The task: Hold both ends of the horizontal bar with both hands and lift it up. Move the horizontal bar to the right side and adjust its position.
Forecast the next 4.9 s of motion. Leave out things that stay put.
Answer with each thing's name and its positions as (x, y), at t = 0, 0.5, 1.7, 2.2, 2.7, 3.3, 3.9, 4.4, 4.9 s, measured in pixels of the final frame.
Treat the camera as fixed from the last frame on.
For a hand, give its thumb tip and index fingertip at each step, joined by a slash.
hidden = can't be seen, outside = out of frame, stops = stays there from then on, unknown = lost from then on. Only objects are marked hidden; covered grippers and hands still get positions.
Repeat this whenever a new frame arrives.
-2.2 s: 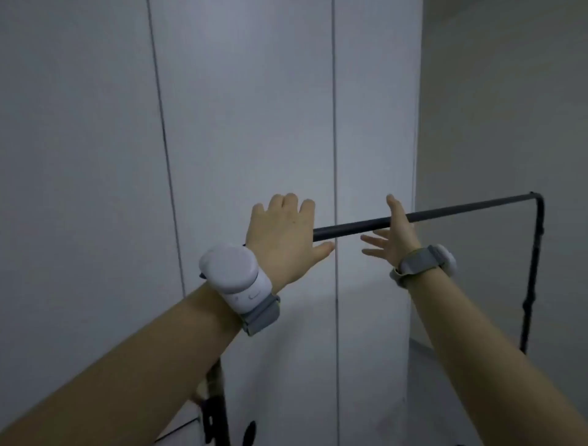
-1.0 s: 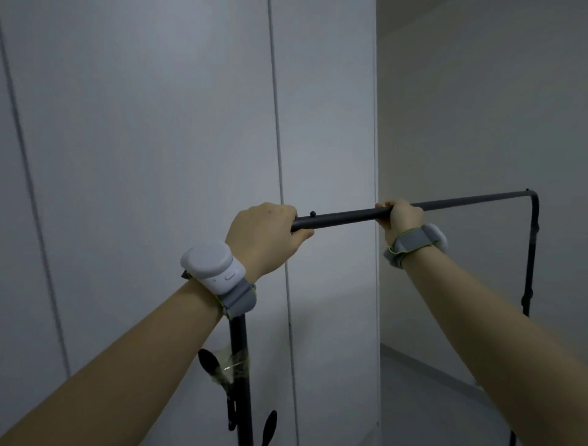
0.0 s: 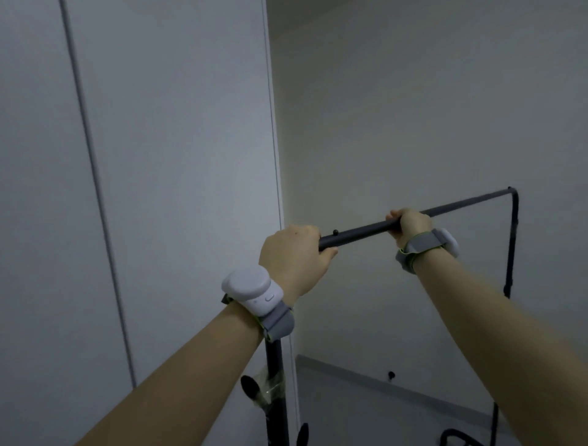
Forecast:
black metal clothes rack: (439, 211) (433, 208) hidden hidden (471, 202) (458, 201) (469, 192) (468, 188) (458, 188)
left hand: (335, 241)/(316, 247) (338, 242)/(341, 240) unknown

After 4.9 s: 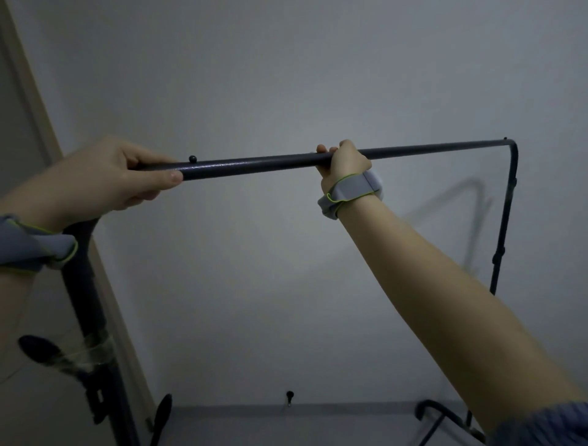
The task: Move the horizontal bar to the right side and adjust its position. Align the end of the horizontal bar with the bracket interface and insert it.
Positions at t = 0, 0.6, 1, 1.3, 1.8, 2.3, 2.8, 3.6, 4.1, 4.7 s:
black metal clothes rack: (375, 153) (382, 148) (467, 140) (528, 136) (556, 134) (479, 143) (452, 143) (497, 137) (558, 135) (567, 140)
left hand: (192, 167)/(199, 170) (229, 173)/(235, 173) (338, 158)/(345, 158) (404, 155)/(407, 155) (440, 152)/(443, 155) (409, 160)/(417, 159) (406, 161)/(399, 172) (441, 153)/(433, 166) (498, 150)/(490, 161) (544, 144)/(531, 154)
right hand: (340, 149)/(342, 149) (355, 149)/(367, 147) (436, 143)/(446, 143) (498, 138)/(507, 140) (525, 137)/(523, 141) (458, 150)/(489, 148) (461, 150)/(455, 150) (495, 142)/(491, 141) (558, 142)/(550, 137) outside/(587, 135)

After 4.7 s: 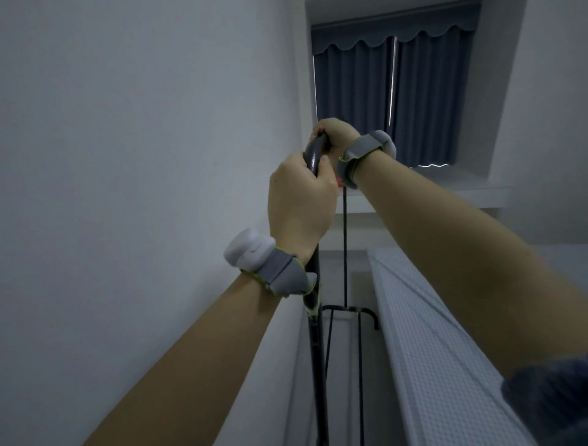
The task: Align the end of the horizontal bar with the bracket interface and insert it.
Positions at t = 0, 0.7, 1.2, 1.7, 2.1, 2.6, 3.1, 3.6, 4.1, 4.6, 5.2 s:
black metal clothes rack: (322, 141) (288, 141) (281, 144) (311, 137) (321, 129) (328, 122) (329, 125) (323, 123) (322, 118) (331, 119) (329, 119)
left hand: (323, 152)/(321, 179) (289, 165)/(275, 190) (280, 159)/(279, 185) (315, 143)/(309, 175) (323, 135)/(320, 155) (332, 126)/(331, 139) (339, 133)/(342, 139) (329, 131)/(326, 140) (327, 123)/(325, 130) (335, 124)/(334, 130) (334, 122)/(332, 131)
right hand: (321, 138)/(322, 132) (299, 132)/(284, 137) (286, 135)/(288, 135) (310, 130)/(316, 128) (316, 128)/(323, 125) (321, 123)/(326, 120) (323, 121)/(327, 121) (318, 121)/(322, 120) (318, 117)/(323, 114) (327, 119)/(330, 117) (324, 116)/(324, 117)

